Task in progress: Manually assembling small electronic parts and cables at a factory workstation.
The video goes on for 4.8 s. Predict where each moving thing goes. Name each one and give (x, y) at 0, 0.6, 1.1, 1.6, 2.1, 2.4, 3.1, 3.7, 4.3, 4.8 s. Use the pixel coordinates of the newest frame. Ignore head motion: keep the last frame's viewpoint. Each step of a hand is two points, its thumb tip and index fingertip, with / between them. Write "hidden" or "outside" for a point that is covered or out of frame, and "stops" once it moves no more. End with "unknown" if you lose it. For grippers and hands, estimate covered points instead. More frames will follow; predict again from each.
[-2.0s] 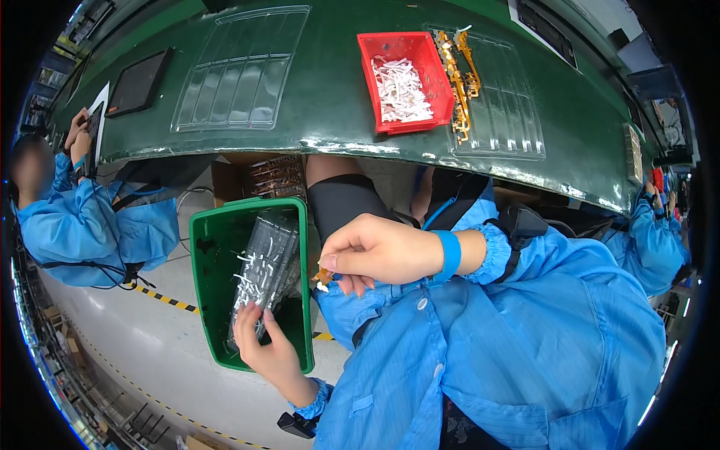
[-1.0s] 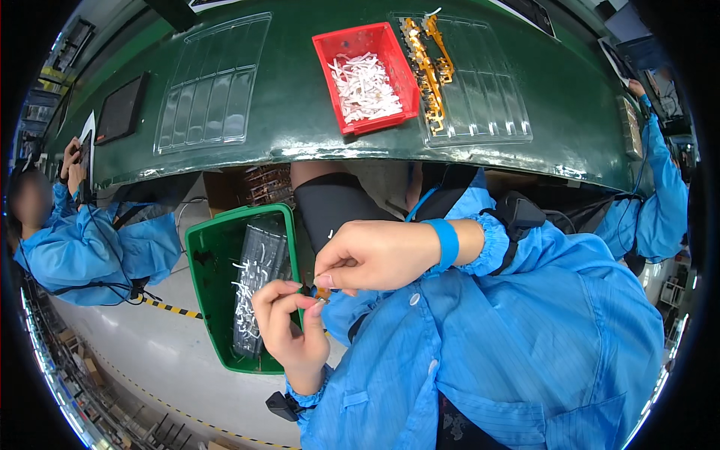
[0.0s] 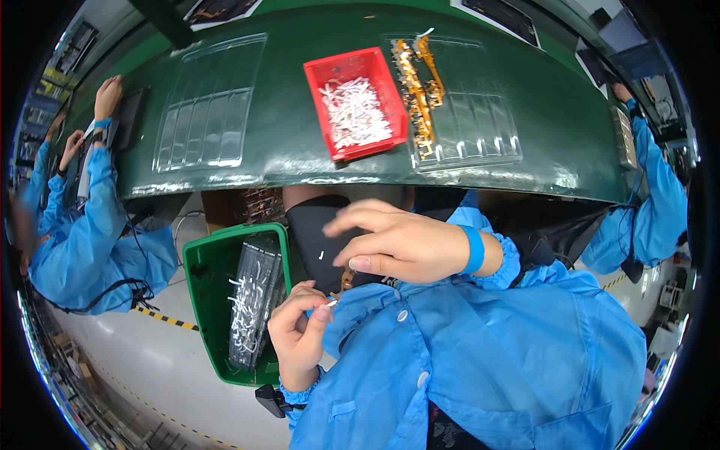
orange flex cable: (344, 281) (386, 281) (367, 259) (349, 265) (360, 275) (382, 262) (370, 260) (367, 272) (359, 260) (345, 263)
white backing strip: (332, 304) (380, 285) (275, 293) (215, 293) hidden hidden hidden hidden hidden hidden
white backing strip: hidden hidden hidden hidden hidden hidden (360, 263) (285, 276) (238, 282) (319, 287)
left hand: (331, 307)/(330, 306) (374, 291)/(371, 288) (356, 267)/(354, 249) (228, 311)/(224, 305) (294, 299)/(311, 262) (339, 260)/(350, 244) (351, 259)/(348, 238) (350, 274)/(353, 267) (240, 295)/(235, 286) (303, 280)/(303, 277)
right hand: (358, 269)/(351, 264) (394, 280)/(383, 280) (382, 265)/(371, 260) (382, 269)/(373, 264) (383, 278)/(375, 276) (401, 263)/(395, 261) (381, 258)/(374, 251) (380, 269)/(373, 266) (378, 260)/(371, 260) (363, 263)/(354, 264)

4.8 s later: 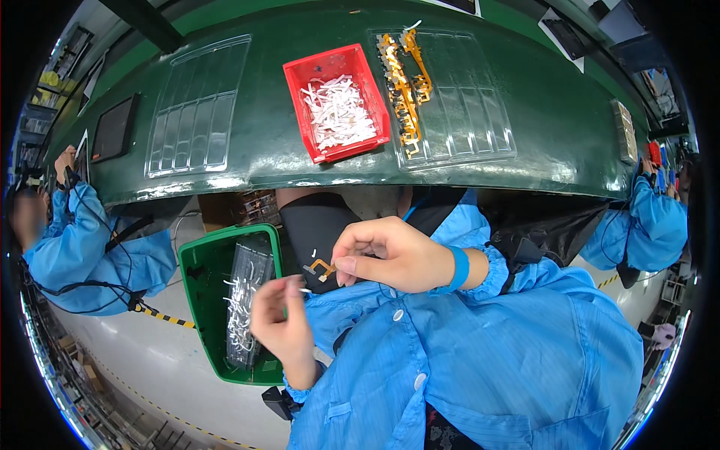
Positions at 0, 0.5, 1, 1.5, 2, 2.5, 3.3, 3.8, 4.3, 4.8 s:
orange flex cable: (325, 269) (335, 256) (324, 268) (326, 273) (339, 264) (339, 268) (339, 256) (345, 261) (383, 195) (399, 207)
left hand: (289, 283)/(289, 280) (216, 311)/(209, 305) (315, 284)/(314, 272) (320, 286)/(320, 281) (331, 274)/(332, 268) (330, 276)/(333, 272) (330, 266)/(330, 255) (292, 276)/(290, 266) (231, 333)/(219, 330) (363, 229)/(367, 202)
right hand: (343, 269)/(335, 269) (351, 256)/(343, 257) (340, 267)/(333, 267) (344, 277)/(337, 274) (347, 278)/(346, 275) (350, 281)/(347, 277) (354, 267)/(343, 259) (360, 268)/(351, 260) (392, 211)/(379, 200) (435, 208)/(420, 196)

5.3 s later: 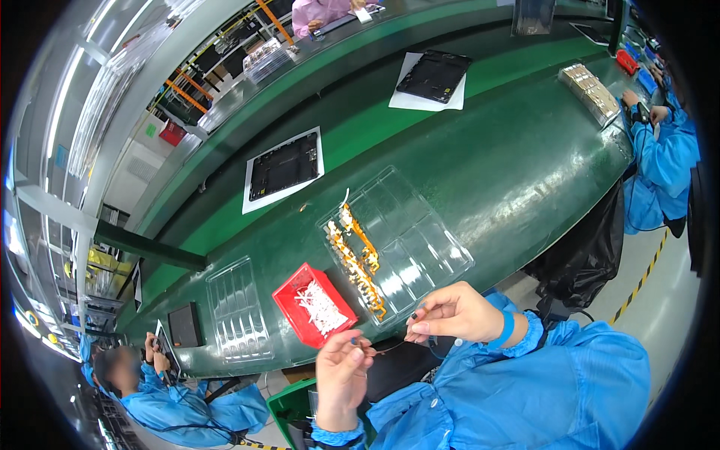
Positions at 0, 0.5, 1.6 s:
orange flex cable: (389, 348) (255, 182) (266, 193)
left hand: (358, 351)/(354, 332) (245, 167)/(245, 157) (243, 191)/(239, 192)
right hand: (419, 328)/(413, 325) (413, 291)/(411, 285) (427, 294)/(423, 287)

